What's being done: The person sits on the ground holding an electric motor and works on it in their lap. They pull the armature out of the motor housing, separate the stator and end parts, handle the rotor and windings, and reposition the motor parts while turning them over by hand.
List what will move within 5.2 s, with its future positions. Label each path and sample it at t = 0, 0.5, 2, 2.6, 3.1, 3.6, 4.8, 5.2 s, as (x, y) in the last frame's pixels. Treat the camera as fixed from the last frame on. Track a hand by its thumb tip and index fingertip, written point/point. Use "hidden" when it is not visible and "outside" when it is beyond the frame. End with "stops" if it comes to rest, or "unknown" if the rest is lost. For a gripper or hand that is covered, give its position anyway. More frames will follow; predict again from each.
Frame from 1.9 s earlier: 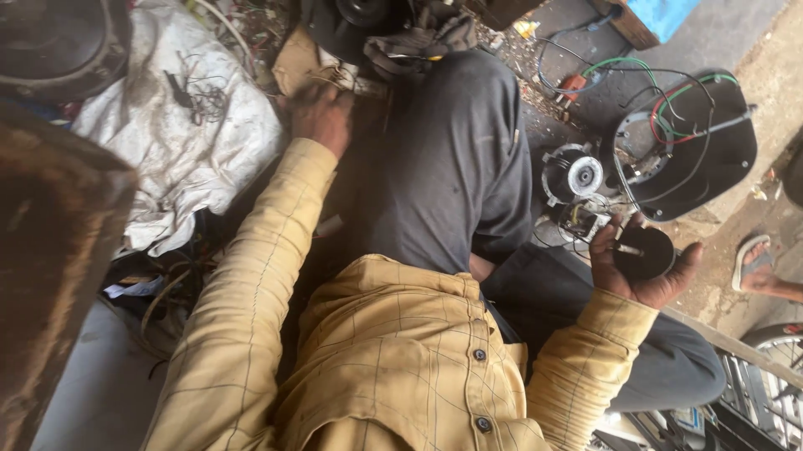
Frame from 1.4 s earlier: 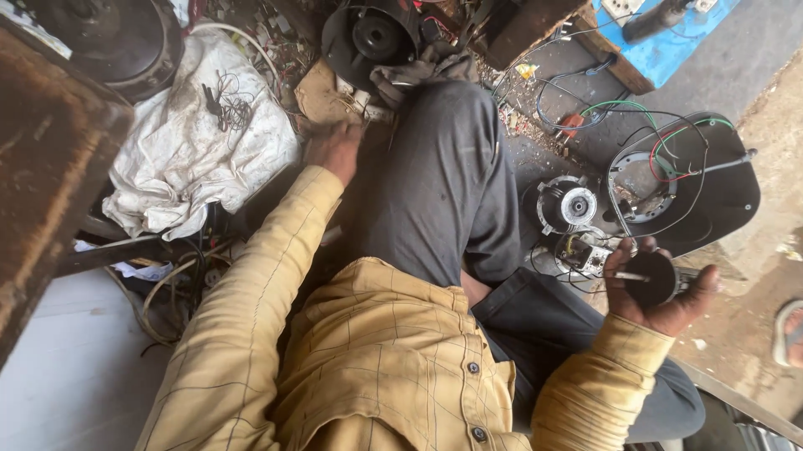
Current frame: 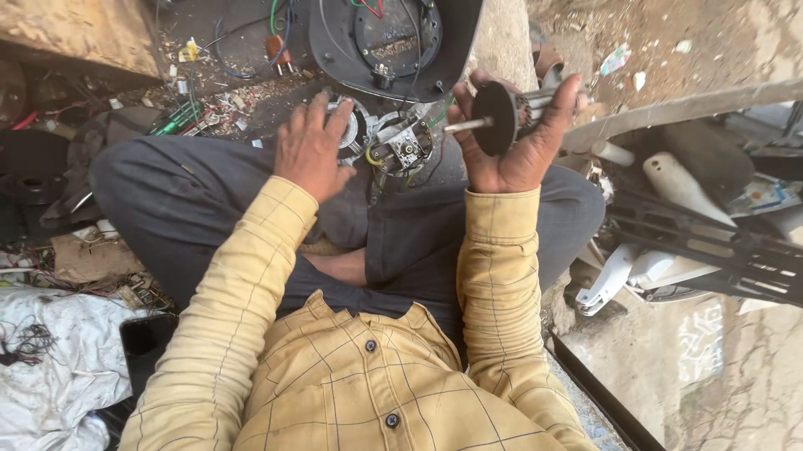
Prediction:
motor armature with black fan disc: (514, 114) (501, 107) (378, 188) (412, 149) (425, 169) (430, 164) (351, 174) (278, 143)
silver cylindrical motor housing: (348, 129) (238, 129) (274, 183) (341, 163) (353, 179) (359, 187) (330, 180) (269, 153)
left hand: (349, 168)/(347, 99) (208, 163)/(177, 109) (245, 179)/(241, 137) (301, 213)/(272, 131) (307, 233)/(275, 147) (324, 250)/(282, 168) (287, 152)/(335, 145) (215, 160)/(277, 120)
right hand: (587, 86)/(493, 80) (536, 89)/(474, 79) (352, 233)/(362, 176) (418, 174)/(419, 128) (414, 198)/(412, 144) (401, 165)/(392, 155) (348, 205)/(336, 139) (415, 114)/(442, 77)

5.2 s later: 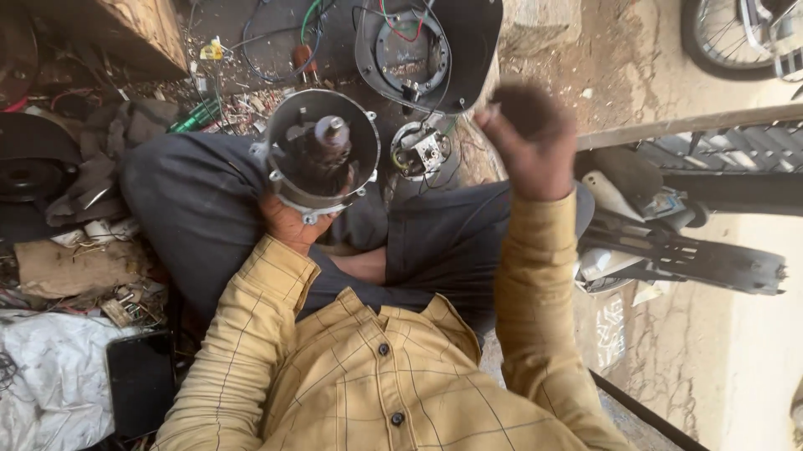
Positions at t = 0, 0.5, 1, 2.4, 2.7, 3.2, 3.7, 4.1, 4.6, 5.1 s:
motor armature with black fan disc: (326, 144) (281, 145) (257, 142) (404, 167) (405, 166) hidden hidden hidden hidden hidden
silver cylindrical motor housing: (317, 153) (278, 153) (259, 149) (364, 169) (369, 168) (372, 170) (373, 172) (373, 173) (373, 173) (371, 166)
motor stator with end bracket and wires: (422, 150) (422, 150) (430, 156) (469, 153) (460, 155) (451, 162) (451, 166) (450, 169) (455, 165) (449, 159)
left hand: (268, 157)/(322, 123) (223, 146)/(292, 115) (208, 148)/(267, 101) (321, 178)/(326, 145) (326, 175)/(331, 145) (329, 169)/(337, 144) (330, 167)/(341, 145) (329, 163)/(342, 145) (328, 161)/(340, 145) (334, 185)/(328, 143)
right hand: (473, 124)/(491, 96) (370, 159)/(441, 104) (403, 151)/(449, 116) (468, 189)/(510, 125) (451, 195)/(499, 127) (437, 203)/(490, 134) (435, 209)/(490, 139) (435, 212)/(488, 140) (439, 208)/(494, 137) (442, 192)/(484, 129)

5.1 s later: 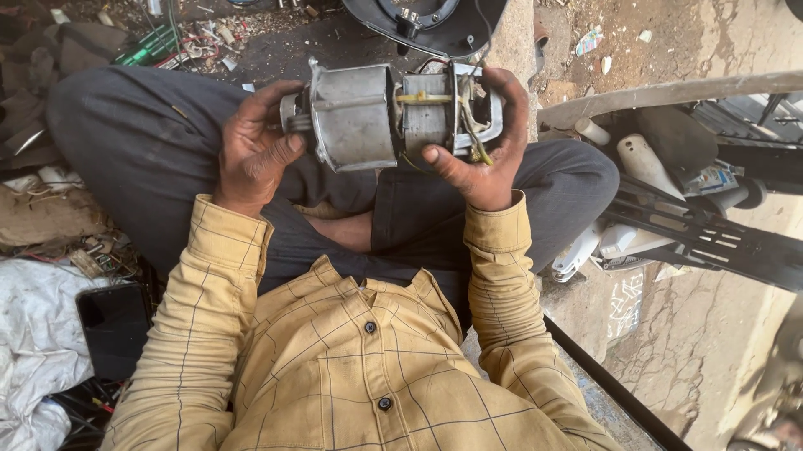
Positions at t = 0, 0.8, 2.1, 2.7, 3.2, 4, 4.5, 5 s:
silver cylindrical motor housing: (349, 118) (370, 130) (448, 171) (374, 147) (271, 95) (296, 79) (345, 83) (335, 77)
motor stator with end bracket and wires: (445, 113) (450, 114) (458, 120) (440, 131) (506, 141) (493, 144) (499, 119) (495, 114)
left hand: (302, 139)/(298, 85) (324, 174)/(301, 106) (434, 276)/(443, 113) (330, 190)/(289, 110) (267, 137)/(224, 67) (310, 112)/(291, 44) (351, 76)/(319, 21) (336, 57)/(308, 7)
right hand: (429, 155)/(490, 76) (434, 161)/(476, 79) (466, 139)/(416, 107) (435, 168)/(460, 94) (562, 166)/(513, 85) (548, 156)/(502, 81) (548, 138)/(511, 74) (543, 133)/(511, 73)

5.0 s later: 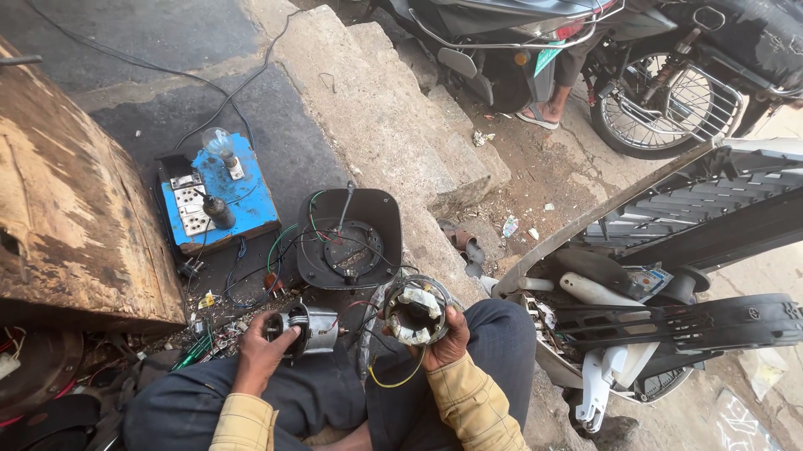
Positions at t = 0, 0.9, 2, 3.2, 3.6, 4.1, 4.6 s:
motor stator with end bracket and wires: (415, 311) (409, 321) (328, 352) (372, 365) (385, 370) (381, 397) (362, 443)
left hand: (306, 318)/(285, 297) (317, 344)/(265, 304) (339, 397)/(300, 348) (402, 402)/(333, 354) (414, 413)/(349, 365) (366, 446)/(359, 382) outside/(337, 418)
right hand: (451, 310)/(415, 283) (445, 317)/(410, 292) (366, 414)/(346, 384) (423, 377)/(382, 345) (430, 379)/(379, 348) (418, 392)/(372, 363) (394, 419)/(349, 408)

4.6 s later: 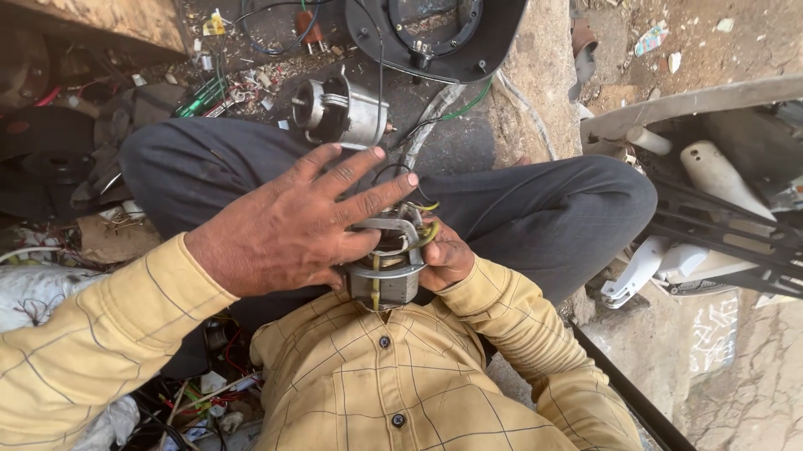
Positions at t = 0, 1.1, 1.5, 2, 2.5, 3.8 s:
silver cylindrical motor housing: (343, 113) (343, 113) (343, 113) (343, 113) (343, 113) (409, 133)
motor stator with end bracket and wires: (386, 259) (385, 244) (412, 211) (417, 215) (481, 172) (540, 156)
left hand: (337, 296)/(366, 237) (335, 266)/(378, 220) (354, 233)/(353, 148) (376, 276)/(342, 153) (338, 150)/(330, 57) (420, 174)/(382, 88)
right hand: (430, 252)/(381, 217) (441, 225)/(387, 198) (469, 197)/(416, 174) (477, 206)/(432, 174) (544, 177)/(489, 137) (606, 175)/(555, 121)

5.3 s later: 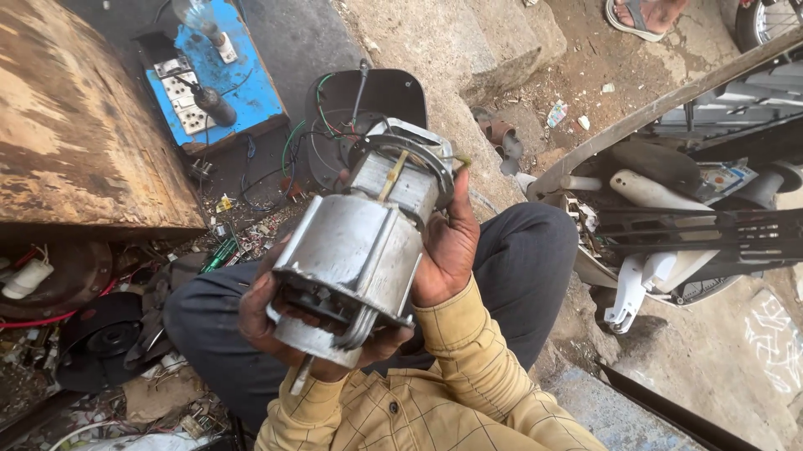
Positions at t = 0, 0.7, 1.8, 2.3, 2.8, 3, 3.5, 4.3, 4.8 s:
silver cylindrical motor housing: (348, 266) (358, 256) (393, 224) (417, 210) (408, 339) (411, 367) stops
motor stator with end bracket and wires: (401, 173) (391, 174) (404, 173) (409, 193) (408, 305) (413, 332) (414, 340) (423, 349) (440, 347)
left hand: (411, 330)/(269, 284) (419, 312)/(304, 277) (431, 284)/(368, 242) (429, 270)/(387, 233) (402, 450)/(362, 318) (357, 429)/(338, 319) (377, 395)/(362, 312) (360, 340)/(369, 322) (365, 347)/(368, 333)
right hand: (471, 169)/(381, 146) (453, 176)/(362, 174) (452, 187)/(392, 179) (447, 206)/(401, 200) (450, 287)/(391, 292) (454, 305)/(398, 312) (436, 319)/(380, 329) (449, 329)/(393, 325) (465, 330)/(421, 317)

